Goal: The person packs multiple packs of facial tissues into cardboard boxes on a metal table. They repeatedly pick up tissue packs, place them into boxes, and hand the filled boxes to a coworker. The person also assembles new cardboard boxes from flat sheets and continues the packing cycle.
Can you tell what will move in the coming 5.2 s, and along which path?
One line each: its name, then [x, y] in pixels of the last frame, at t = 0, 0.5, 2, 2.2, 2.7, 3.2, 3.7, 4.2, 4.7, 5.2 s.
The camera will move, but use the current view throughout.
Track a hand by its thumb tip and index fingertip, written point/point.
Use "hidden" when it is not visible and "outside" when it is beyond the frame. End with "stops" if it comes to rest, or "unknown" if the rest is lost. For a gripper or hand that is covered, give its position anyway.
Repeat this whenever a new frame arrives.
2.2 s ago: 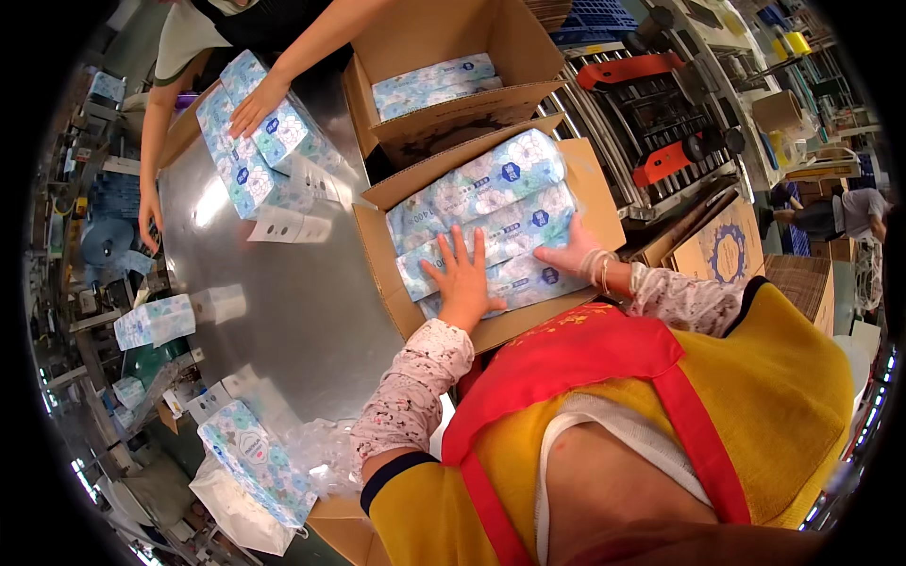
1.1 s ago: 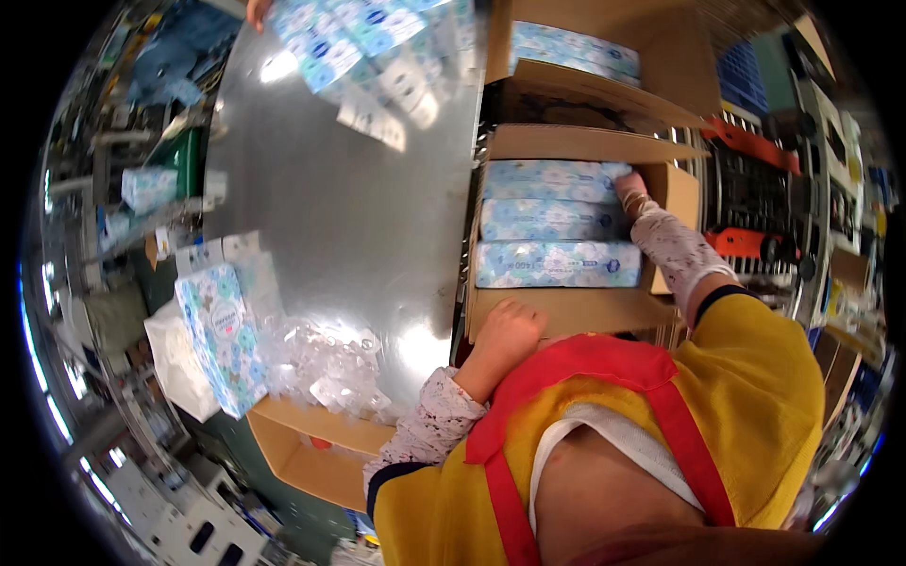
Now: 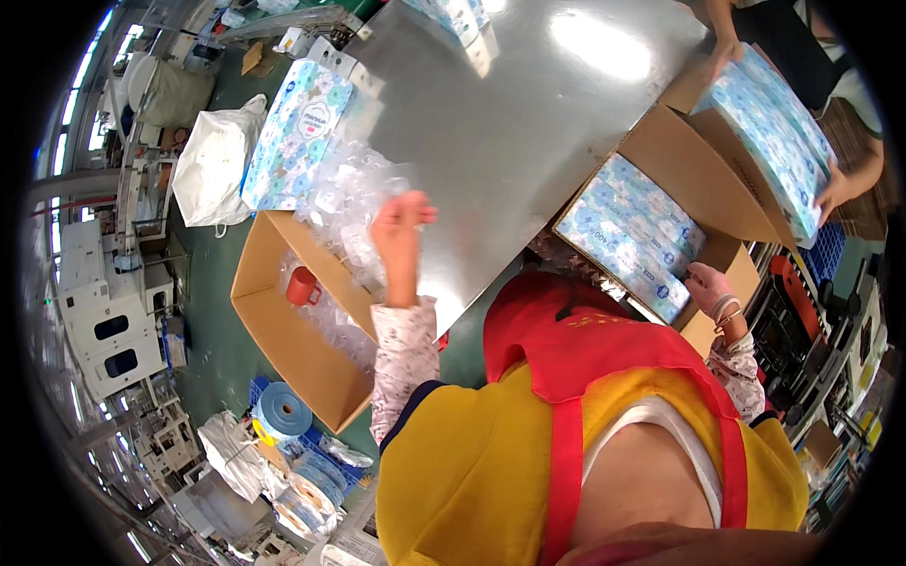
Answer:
bunch of three blue floral tissue packs: hidden hidden [425, 5] [425, 5] [425, 5] [541, 89] [500, 93] [508, 70] [700, 168] [663, 255]
left hand: [415, 197]/[418, 193] [377, 222]/[366, 207] [401, 252]/[385, 244] [362, 242]/[354, 236] [390, 27]/[377, 28] [471, 11]/outside [430, 84]/[417, 57] [461, 70]/[447, 63] [558, 270]/[565, 244] [603, 239]/[603, 215]
right hand: [690, 284]/[691, 271] [705, 297]/[706, 283] [627, 281]/[630, 271] [644, 226]/[643, 238] outside [564, 106]/[580, 113] [550, 87]/[573, 95] [603, 60]/[581, 46] [827, 328]/[835, 227] [684, 195]/[687, 169]

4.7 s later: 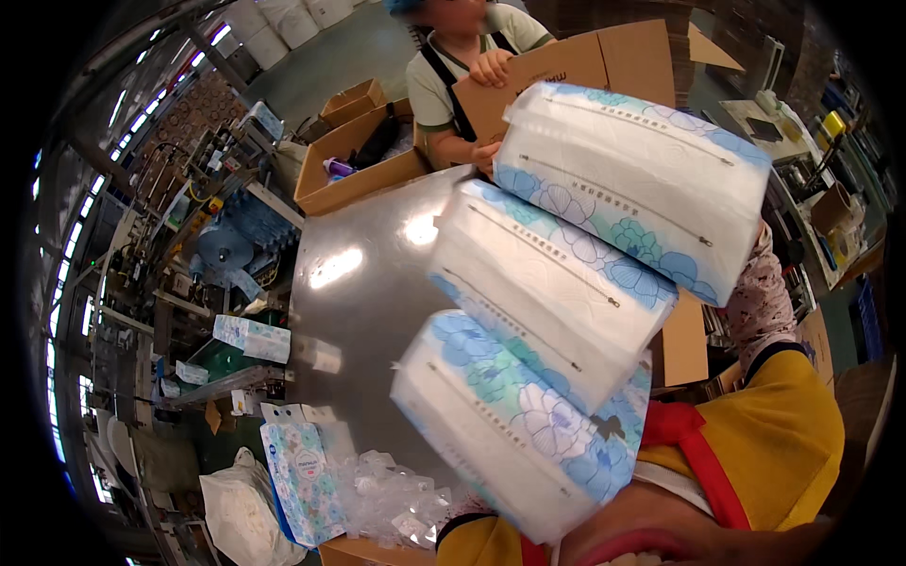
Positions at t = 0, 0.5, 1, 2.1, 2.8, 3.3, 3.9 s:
bunch of three blue floral tissue packs: [566, 290] [609, 352] [607, 341] [598, 353] stops
left hand: [551, 441]/[542, 419] [553, 402]/[541, 387] [611, 355]/[595, 319] [594, 400]/[578, 333] stops
right hand: [731, 254]/[665, 201] [582, 304]/[570, 283] [659, 274]/[671, 265] [636, 346]/[638, 316] stops

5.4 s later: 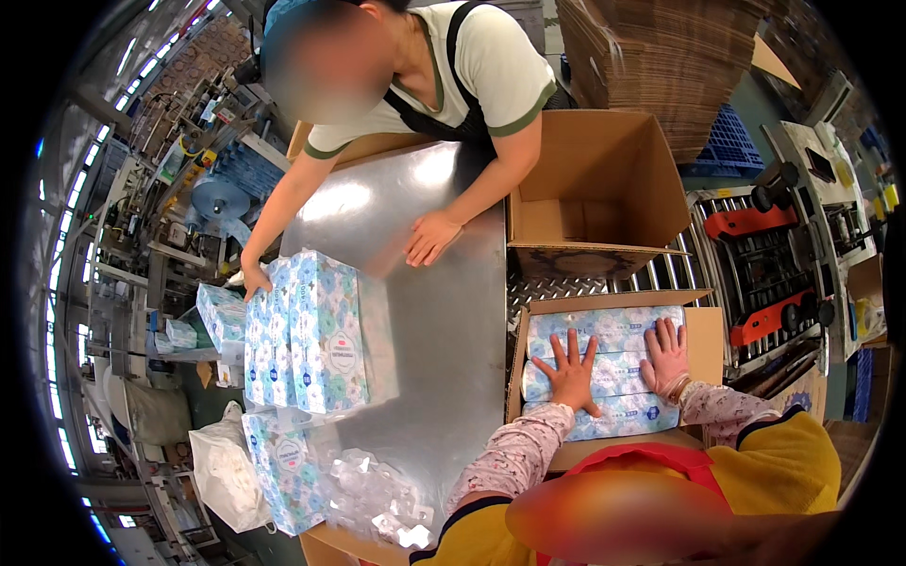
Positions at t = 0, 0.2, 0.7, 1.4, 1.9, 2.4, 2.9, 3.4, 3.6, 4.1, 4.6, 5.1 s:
brown cardboard box: [612, 375] [612, 375] [612, 375] [612, 375] [613, 378] [600, 379] [611, 369] [718, 318] [768, 280] [804, 274] [824, 298] [824, 298]
brown cardboard box: [792, 423] [792, 423] [792, 423] [792, 423] [792, 423] [792, 423] [792, 423] [792, 423] [792, 423] [792, 423] [782, 443] [788, 464]

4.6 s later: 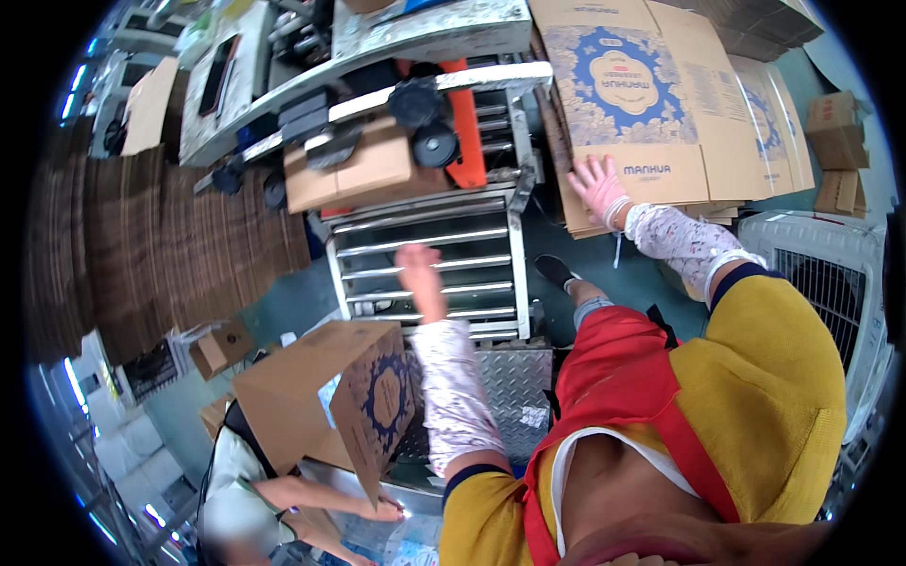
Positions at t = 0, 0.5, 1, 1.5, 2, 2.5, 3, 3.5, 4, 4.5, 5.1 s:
brown cardboard box: [644, 106] [679, 83] [664, 82] [670, 59] [797, 250] [513, 535] [516, 547] [485, 515] [472, 465] [466, 478] [470, 412]
left hand: [412, 250]/[412, 248] [491, 387]/[490, 381] [532, 350]/[528, 344] [549, 269]/[538, 260] [643, 305]/[647, 293] [421, 562]/[404, 559] [424, 527]/[407, 535] [480, 536]/[431, 527] [548, 505]/[505, 460] [459, 473]/[417, 484] [446, 485]/[447, 471]
right hand: [593, 216]/[573, 176] [648, 171]/[644, 160] [628, 180]/[615, 167] [642, 154]/[642, 151] [723, 382]/[721, 367] [590, 341]/[537, 321] [587, 515]/[557, 483] [480, 438]/[468, 396] [470, 407]/[455, 387] [492, 441]/[468, 432] [498, 250]/[511, 249]

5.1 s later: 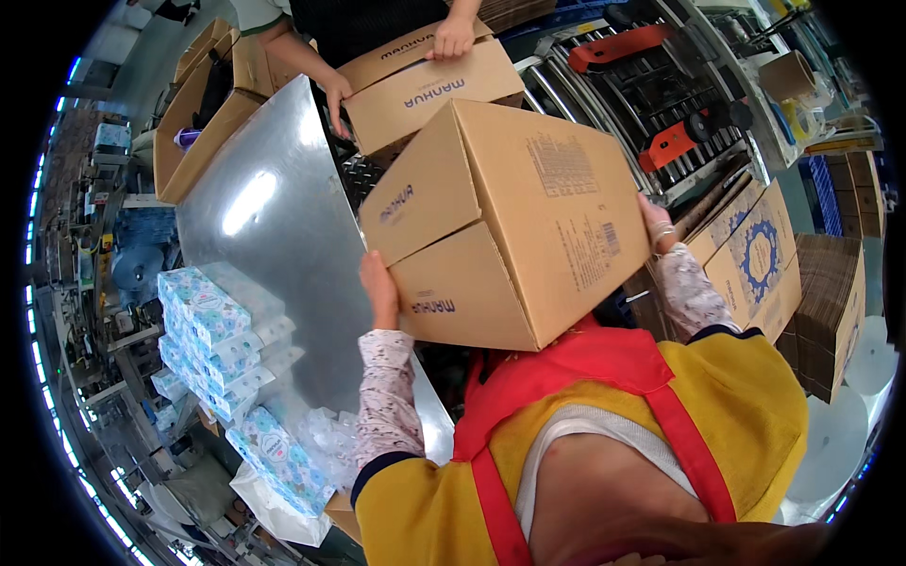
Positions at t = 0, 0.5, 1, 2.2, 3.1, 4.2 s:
brown cardboard box: [507, 226] [510, 280] [511, 241] [391, 257] stops
bunch of three blue floral tissue packs: [202, 311] [202, 311] [202, 311] [223, 325] [292, 323] [541, 139]
left hand: [375, 254]/[380, 250] [445, 256]/[423, 219] [402, 240]/[396, 224] [220, 377]/[230, 375] [264, 398]/[272, 366] [523, 341]/[349, 299]
right hand: [637, 192]/[628, 205] [489, 285]/[495, 262] [621, 214]/[632, 210] [227, 278]/[234, 260] [254, 287]/[265, 292] [652, 177]/[592, 109]

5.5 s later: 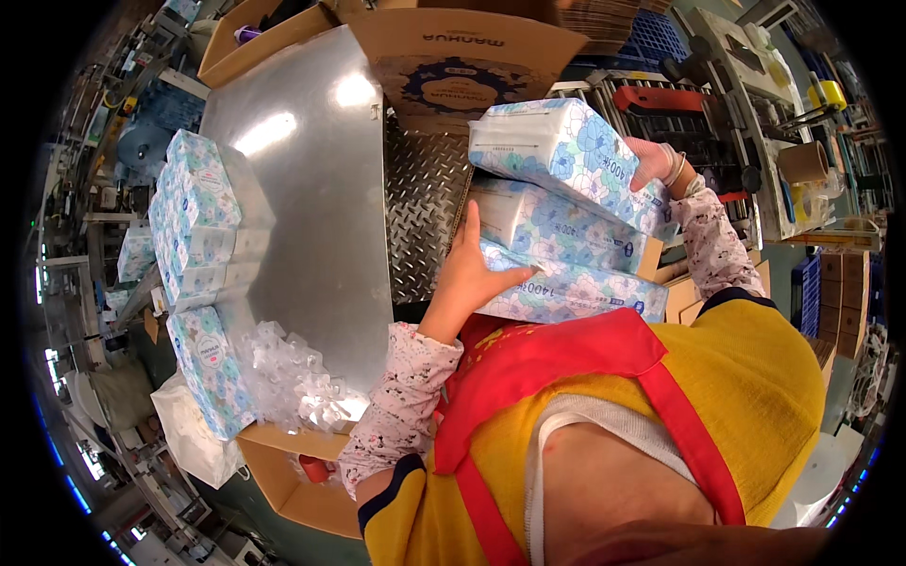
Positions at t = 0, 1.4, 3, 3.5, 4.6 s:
bunch of three blue floral tissue packs: [566, 219] [520, 210] [490, 221] stops
small clear plastic hook: hidden hidden [292, 420] [417, 250] hidden
left hand: [519, 270]/[470, 212] [477, 254]/[498, 171] [295, 422]/[293, 412] [389, 264]/[395, 236] [407, 311]/[396, 301]
right hand: [633, 191]/[592, 162] [564, 269]/[558, 194] [531, 243]/[523, 226] [547, 239]/[540, 221] [503, 183]/[499, 166]

